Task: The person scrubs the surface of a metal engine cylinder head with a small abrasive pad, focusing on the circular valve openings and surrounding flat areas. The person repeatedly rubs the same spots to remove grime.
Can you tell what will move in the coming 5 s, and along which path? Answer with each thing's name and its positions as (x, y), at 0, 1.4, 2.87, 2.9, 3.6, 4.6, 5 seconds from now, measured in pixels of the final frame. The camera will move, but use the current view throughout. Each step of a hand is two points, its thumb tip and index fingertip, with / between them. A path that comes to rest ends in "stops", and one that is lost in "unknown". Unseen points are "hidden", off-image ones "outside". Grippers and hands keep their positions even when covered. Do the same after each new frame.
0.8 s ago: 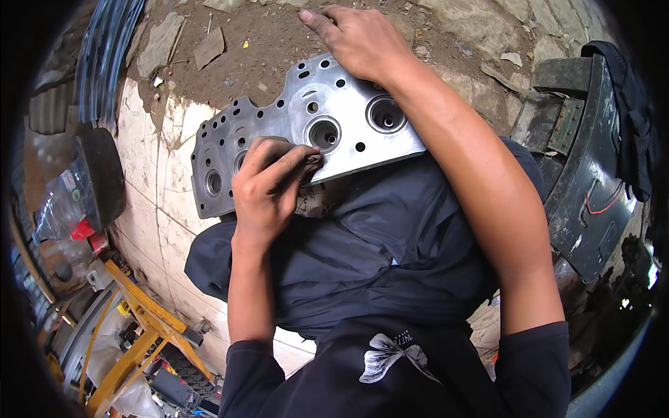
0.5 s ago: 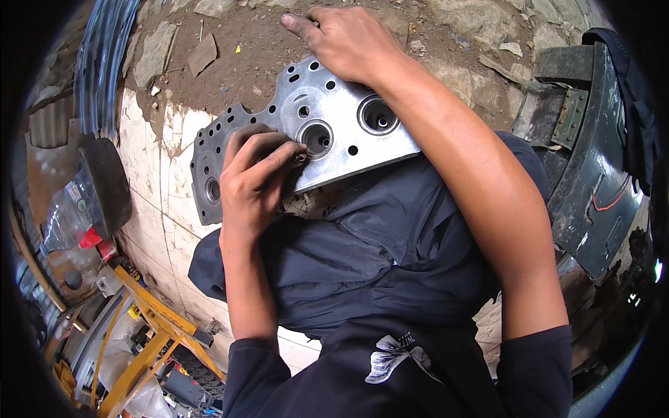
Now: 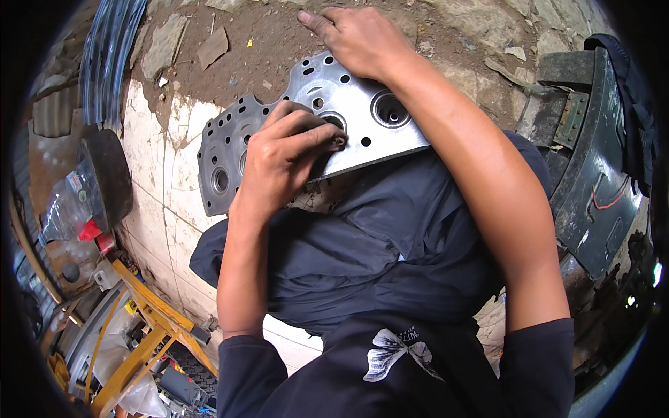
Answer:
small dark abrasive pad: (338, 141) (333, 148) (338, 137) (338, 128) (338, 123) (334, 127) (324, 104)
left hand: (322, 153)/(335, 132) (326, 155)/(333, 136) (334, 135)/(329, 121) (333, 129)/(328, 116) (332, 126)/(332, 111) (335, 132)/(328, 118) (326, 109)/(319, 97)

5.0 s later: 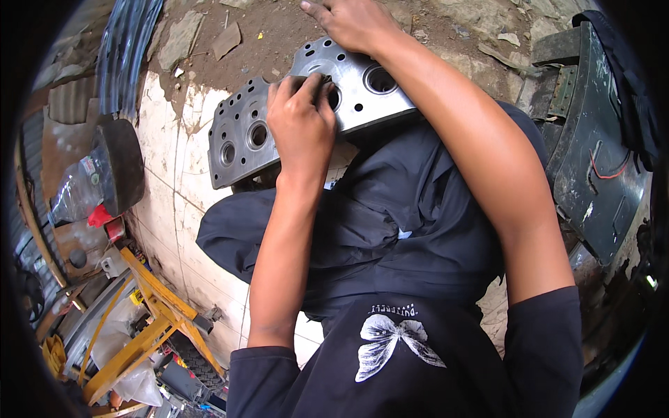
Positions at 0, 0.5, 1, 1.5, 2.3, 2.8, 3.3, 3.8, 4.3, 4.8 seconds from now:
small dark abrasive pad: (325, 83) (331, 84) (338, 100) (328, 81) (329, 89) (326, 115) (331, 87) (327, 111) (333, 85) (329, 108)
left hand: (327, 88)/(321, 76) (330, 90)/(326, 75) (336, 106)/(333, 91) (324, 87)/(322, 75) (326, 94)/(326, 79) (321, 122)/(322, 105) (327, 92)/(325, 75) (320, 118)/(322, 100) (329, 91)/(327, 79) (328, 115)/(327, 98)
right hand: (303, 2)/(329, 15) (298, 13)/(325, 18) (299, 14)/(325, 18) (301, 9)/(328, 14) (296, 20)/(327, 28) (297, 17)/(326, 26) (298, 18)/(329, 27) (298, 15)/(329, 25) (300, 15)/(328, 23) (295, 19)/(327, 26)

